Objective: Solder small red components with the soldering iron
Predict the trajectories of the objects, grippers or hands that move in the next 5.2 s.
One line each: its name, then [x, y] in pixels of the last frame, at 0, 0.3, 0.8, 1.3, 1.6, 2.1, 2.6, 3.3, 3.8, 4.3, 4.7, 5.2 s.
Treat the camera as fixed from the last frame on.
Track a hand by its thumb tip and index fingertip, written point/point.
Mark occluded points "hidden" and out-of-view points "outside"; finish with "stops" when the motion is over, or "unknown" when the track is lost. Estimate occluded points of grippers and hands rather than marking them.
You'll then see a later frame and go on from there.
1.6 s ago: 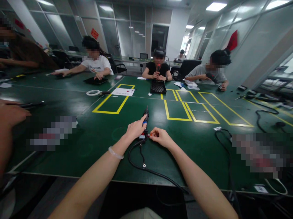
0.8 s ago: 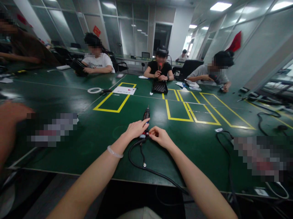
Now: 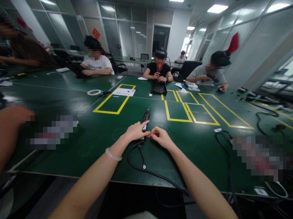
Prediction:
black and blue corded electric tool: [145, 125] [144, 123] [122, 119] [105, 114] stops
left hand: [150, 132]/[148, 121] [147, 132]/[148, 120] [126, 125]/[126, 115] [108, 117]/[110, 110] [108, 123]/[106, 118] [128, 119]/[127, 119] [151, 128]/[153, 125] [152, 133]/[152, 131] stops
right hand: [151, 136]/[152, 135] [150, 136]/[150, 135] [151, 135]/[150, 136] [151, 135]/[151, 136] [151, 135]/[151, 137] [151, 135]/[151, 136] [151, 134]/[151, 131] [153, 130]/[154, 131] stops

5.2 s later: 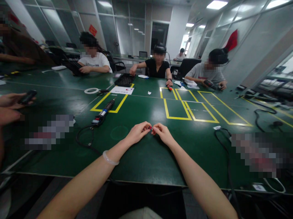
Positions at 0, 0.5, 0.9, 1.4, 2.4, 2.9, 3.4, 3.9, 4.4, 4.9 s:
black and blue corded electric tool: [103, 113] [103, 113] [103, 113] [103, 113] [103, 113] [103, 113] [105, 113] [116, 115] [147, 126] [150, 125]
small red component: [152, 130] [152, 129] [152, 130] [152, 131] [152, 130] [152, 129] [152, 130] [150, 131] [150, 134] [151, 136]
left hand: [150, 131]/[152, 128] [149, 129]/[151, 129] [150, 130]/[153, 130] [151, 133]/[155, 126] [150, 130]/[155, 129] [149, 130]/[155, 128] [112, 109]/[109, 109] [119, 116]/[114, 118] [148, 127]/[147, 117] [151, 126]/[151, 117]
right hand: [153, 128]/[153, 129] [152, 132]/[152, 127] [152, 133]/[152, 129] [153, 129]/[153, 130] [153, 129]/[153, 130] [153, 130]/[153, 130] [153, 130]/[154, 131] [151, 132]/[153, 132] [150, 136]/[152, 135] [152, 138]/[154, 137]

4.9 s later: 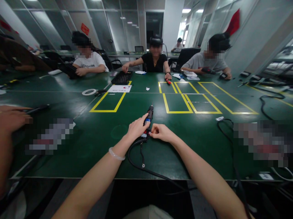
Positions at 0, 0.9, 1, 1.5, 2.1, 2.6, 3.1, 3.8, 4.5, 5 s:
black and blue corded electric tool: [147, 122] [145, 119] [145, 120] [142, 120] [105, 114] [98, 115] stops
small red component: [150, 133] hidden hidden hidden hidden hidden [115, 119] [151, 124] stops
left hand: [149, 123]/[148, 113] [149, 128]/[150, 120] [150, 131]/[150, 120] [144, 134]/[146, 124] [108, 126]/[110, 118] [100, 127]/[98, 124] [116, 122]/[116, 122] [152, 120]/[154, 119] [153, 124]/[153, 123] [152, 124]/[153, 123]
right hand: [151, 135]/[153, 134] [154, 131]/[149, 132] [154, 131]/[149, 131] [153, 129]/[149, 129] [151, 129]/[149, 129] [151, 129]/[149, 130] [152, 129]/[150, 130] [153, 126]/[152, 124] [154, 124]/[155, 122] [154, 122]/[155, 122]

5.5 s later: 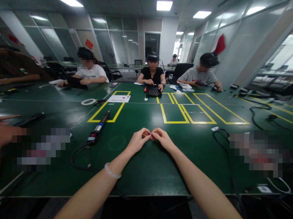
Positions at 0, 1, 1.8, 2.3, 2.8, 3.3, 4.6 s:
left hand: [151, 136]/[151, 134] [151, 136]/[150, 135] [151, 137]/[152, 133] [151, 137]/[151, 133] [150, 136]/[151, 135] [151, 136]/[151, 136] [103, 126]/[97, 127]
right hand: [153, 133]/[153, 134] [153, 134]/[153, 135] [153, 134]/[152, 135] [153, 134]/[153, 135] [153, 134]/[152, 133] [153, 133]/[152, 134] [150, 139]/[151, 138]

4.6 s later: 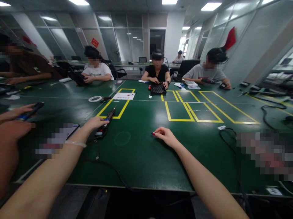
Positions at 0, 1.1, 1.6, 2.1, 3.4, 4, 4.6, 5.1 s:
black and blue corded electric tool: [105, 123] [148, 127] [147, 127] [147, 128] hidden [106, 122] stops
small red component: [153, 134] [153, 138] [150, 137] [151, 138] hidden [103, 127] [150, 129] [155, 131]
left hand: [110, 121]/[104, 122] [150, 127]/[147, 118] [149, 126]/[150, 121] [151, 131]/[148, 123] unknown
right hand: [155, 135]/[155, 134] [153, 139]/[154, 137] [151, 140]/[152, 138] [155, 138]/[153, 137] [156, 136]/[154, 138] [154, 136]/[153, 138] [156, 134]/[154, 128] [156, 130]/[156, 132]

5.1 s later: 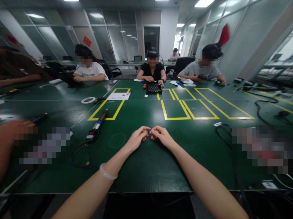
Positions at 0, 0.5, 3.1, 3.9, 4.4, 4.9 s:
black and blue corded electric tool: [97, 126] [97, 126] hidden [143, 129] stops
small red component: [150, 132] [149, 132] [147, 137] [149, 141] [146, 139] [145, 141]
right hand: [151, 132]/[151, 134] [150, 134]/[151, 131] [149, 137]/[149, 135] [150, 142]/[149, 139] [147, 143]/[147, 140] [149, 142]/[147, 141]

